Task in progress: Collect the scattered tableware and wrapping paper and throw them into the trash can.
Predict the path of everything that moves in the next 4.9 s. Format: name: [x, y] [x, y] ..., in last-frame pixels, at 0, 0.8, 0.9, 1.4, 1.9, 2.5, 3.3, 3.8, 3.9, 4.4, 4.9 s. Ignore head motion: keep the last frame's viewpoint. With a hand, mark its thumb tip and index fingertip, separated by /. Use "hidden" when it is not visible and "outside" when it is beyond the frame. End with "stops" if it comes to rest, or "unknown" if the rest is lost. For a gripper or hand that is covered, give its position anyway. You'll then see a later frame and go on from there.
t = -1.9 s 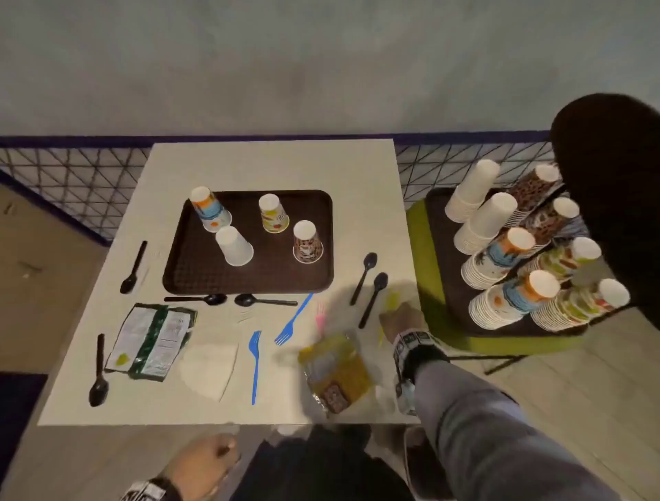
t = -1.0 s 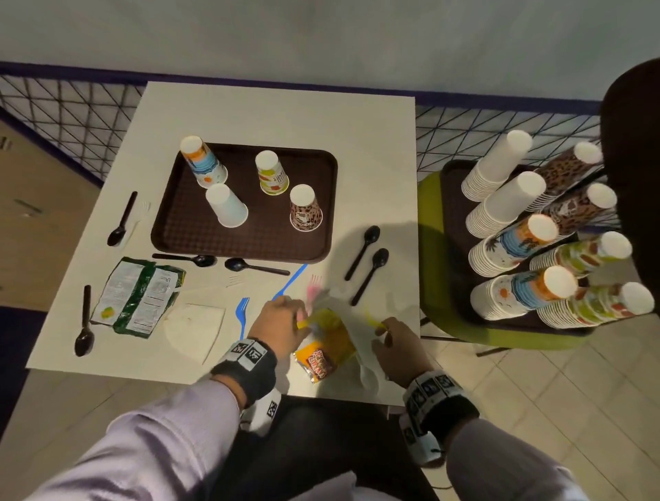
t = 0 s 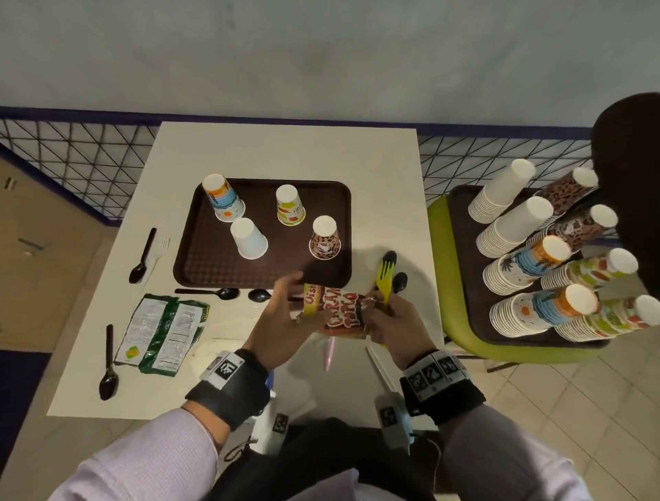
yellow snack wrapper: [334, 308] [340, 320] [340, 322] [355, 320] [367, 330] [334, 336] [346, 318] [396, 294] [401, 292] [430, 309] [448, 339]
yellow plastic fork: [385, 285] [382, 296] [382, 302] [384, 298] [405, 303] [377, 372] hidden hidden hidden hidden hidden
white plastic spoon: [378, 367] [378, 367] [378, 367] [378, 367] [378, 367] [378, 367] [418, 342] [456, 299] [460, 298] [498, 291] [499, 300]
left hand: [326, 313]/[306, 279] [325, 304]/[331, 299] [329, 297]/[337, 303] [360, 331]/[360, 315] [369, 322]/[370, 308] [323, 332]/[328, 336] [343, 320]/[339, 315] [390, 305]/[391, 305] [398, 303]/[395, 303] [405, 292]/[401, 288] [392, 278]/[383, 266]
right hand: [367, 312]/[365, 310] [360, 317]/[353, 316] [364, 320]/[351, 324] [366, 326]/[362, 329] [379, 324]/[374, 316] [401, 371]/[375, 363] [406, 346]/[407, 354] [409, 305]/[399, 309] [413, 308]/[404, 311] [442, 303]/[437, 303] [458, 328]/[451, 331]

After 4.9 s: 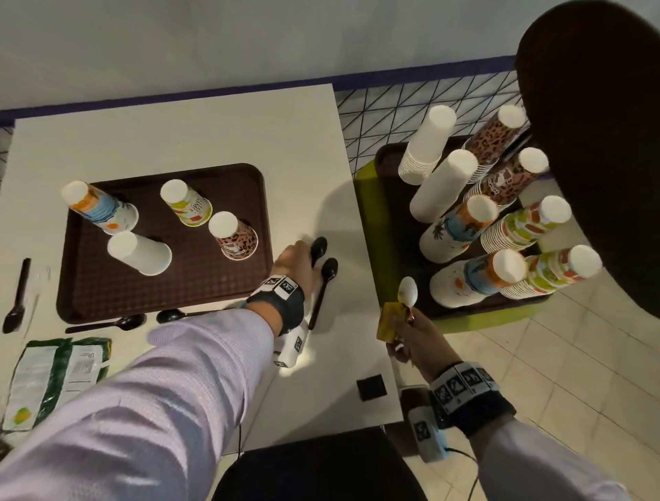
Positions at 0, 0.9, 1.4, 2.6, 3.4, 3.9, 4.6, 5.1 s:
yellow snack wrapper: [390, 321] [395, 331] [380, 315] [307, 331] [349, 350] [344, 355] [300, 324] [298, 320]
white plastic spoon: [407, 295] [428, 314] [432, 328] [238, 425] [306, 383] [311, 379] [231, 377] [227, 367]
black plastic spoon: [316, 254] [333, 270] [339, 275] [286, 299] [342, 322] [339, 327] hidden hidden
black plastic spoon: [323, 290] [336, 272] [343, 281] [280, 312] [337, 330] [335, 335] hidden hidden
pink plastic fork: [233, 394] [233, 394] [233, 394] hidden [256, 339] [260, 339] [269, 319] [259, 349]
translucent white plastic fork: hidden hidden hidden hidden [285, 322] [283, 325] [297, 294] [296, 299]
left hand: [319, 267]/[308, 255] [330, 279]/[321, 275] [349, 283]/[347, 289] [292, 298]/[297, 306] [269, 344]/[264, 328] [269, 347]/[262, 334] [285, 328]/[283, 297] [257, 331]/[266, 342]
right hand: [391, 314]/[385, 317] [396, 325]/[391, 327] [381, 307]/[375, 303] [300, 322]/[291, 331] [344, 339]/[342, 349] [341, 356]/[340, 355] [281, 312]/[274, 321] [280, 323]/[280, 329]

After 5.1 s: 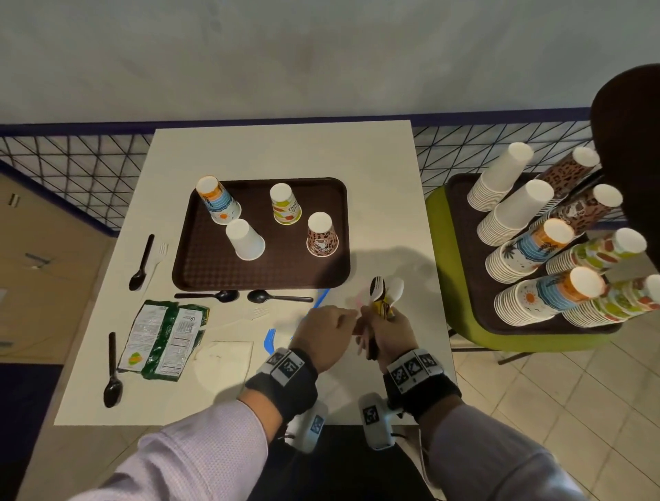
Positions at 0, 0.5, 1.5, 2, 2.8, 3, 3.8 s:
yellow snack wrapper: [379, 309] [391, 321] [373, 324] [356, 327] [342, 313] [342, 304] [312, 302]
white plastic spoon: [394, 292] [402, 301] [381, 305] [362, 306] [350, 293] [352, 286] [321, 275]
pink plastic fork: [361, 318] [373, 330] [360, 340] [342, 338] [334, 349] [333, 341] hidden
translucent white plastic fork: [376, 292] [382, 302] [363, 309] [346, 312] [331, 295] [332, 286] [298, 279]
blue plastic fork: [320, 300] [315, 305] [284, 350] [267, 354] [308, 296] [313, 288] [275, 301]
blue plastic fork: [270, 343] hidden hidden [262, 345] [309, 299] [316, 285] [287, 297]
left hand: [347, 311]/[350, 324] [308, 320]/[297, 308] [283, 338]/[292, 338] [273, 361]/[263, 356] [303, 310]/[302, 291] [303, 289]/[305, 273] [290, 293]/[300, 296]
right hand: [364, 309]/[362, 315] [375, 325]/[373, 324] [361, 335]/[360, 333] [345, 338]/[345, 334] [320, 321]/[320, 322] [323, 311]/[314, 311] [290, 299]/[295, 304]

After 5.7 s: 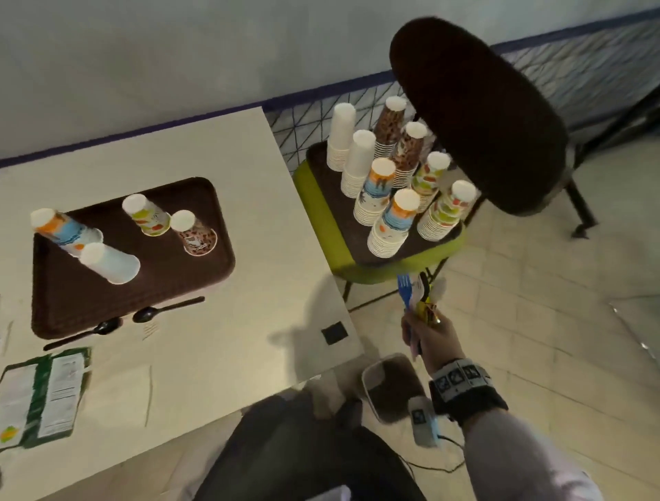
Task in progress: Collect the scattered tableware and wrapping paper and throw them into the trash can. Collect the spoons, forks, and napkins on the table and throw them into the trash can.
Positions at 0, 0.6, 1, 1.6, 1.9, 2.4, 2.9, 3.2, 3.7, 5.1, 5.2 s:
white paper napkin: [119, 397] [119, 397] [119, 397] [119, 397] [119, 397] [119, 397] [119, 397] [119, 397] [117, 397] [55, 382] [14, 390]

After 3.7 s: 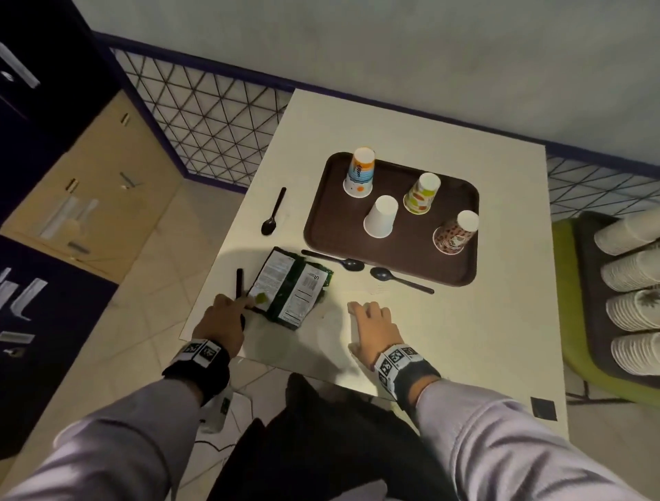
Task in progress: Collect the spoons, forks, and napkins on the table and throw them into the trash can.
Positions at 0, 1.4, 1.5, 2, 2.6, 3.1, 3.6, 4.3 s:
black plastic spoon: [239, 293] [274, 269] [292, 273] [302, 280] [286, 289] [308, 295] [337, 284] [357, 283]
white paper napkin: [337, 326] [337, 294] [325, 285] [328, 291] [311, 303] [325, 299] [348, 302] [358, 329]
black plastic spoon: [398, 279] [398, 279] [398, 279] [398, 279] [396, 281] [397, 267] [355, 283] [360, 284]
left hand: [236, 319]/[250, 303] [285, 272]/[276, 276] [301, 266]/[293, 280] [315, 266]/[304, 291] [288, 279]/[292, 298] [314, 283]/[323, 292] [339, 269]/[345, 291] [351, 278]/[351, 295]
right hand: [352, 345]/[353, 306] [350, 298]/[349, 287] [338, 296]/[341, 287] [331, 296]/[328, 291] [412, 297]/[406, 280] [404, 283]/[402, 280] [359, 289]/[347, 281] [363, 290]/[355, 286]

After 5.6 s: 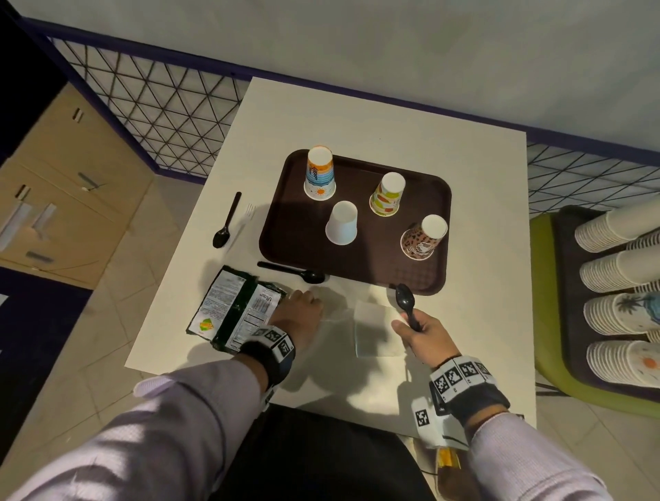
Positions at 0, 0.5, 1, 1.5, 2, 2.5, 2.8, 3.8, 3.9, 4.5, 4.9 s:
black plastic spoon: [409, 311] [412, 303] [411, 305] [418, 312] [422, 309] [408, 288] [377, 281] [358, 251] [357, 245] [366, 275] [371, 275]
white paper napkin: [377, 330] [379, 317] [378, 322] [387, 331] [390, 324] [377, 282] [343, 262] [320, 250] [319, 249] [338, 285] [341, 284]
black plastic spoon: [408, 311] [410, 302] [410, 304] [417, 312] [422, 308] [409, 288] [379, 282] [357, 251] [355, 244] [364, 270] [369, 270]
black plastic spoon: [295, 272] [295, 272] [309, 280] [320, 285] [341, 278] [342, 266] [347, 256] [359, 253] [360, 247] [369, 262] [374, 260]
white plastic fork: [332, 312] [326, 299] [336, 297] [323, 296] [342, 290] [341, 268] [349, 265] [361, 263] [363, 258] [377, 275] [382, 274]
clear plastic fork: [242, 224] [242, 224] [242, 224] [242, 224] [242, 224] [242, 224] [242, 224] [242, 224] [242, 224] [247, 218] [256, 222]
left hand: [312, 319]/[314, 310] [311, 309]/[310, 292] [323, 306]/[326, 282] [305, 291]/[310, 275] [327, 291]/[323, 282] [329, 271]/[332, 292] [335, 276]/[340, 291] [334, 289]/[336, 276] [335, 287]/[336, 272] [246, 236]/[235, 225] [245, 242]/[234, 228]
right hand: [394, 323]/[402, 329] [397, 314]/[406, 321] [396, 315]/[401, 322] [403, 322]/[405, 327] [407, 318]/[411, 325] [389, 302]/[391, 304] [358, 293]/[356, 282] [336, 257]/[334, 269] [339, 255]/[337, 267] [351, 272]/[369, 312] [354, 273]/[368, 309]

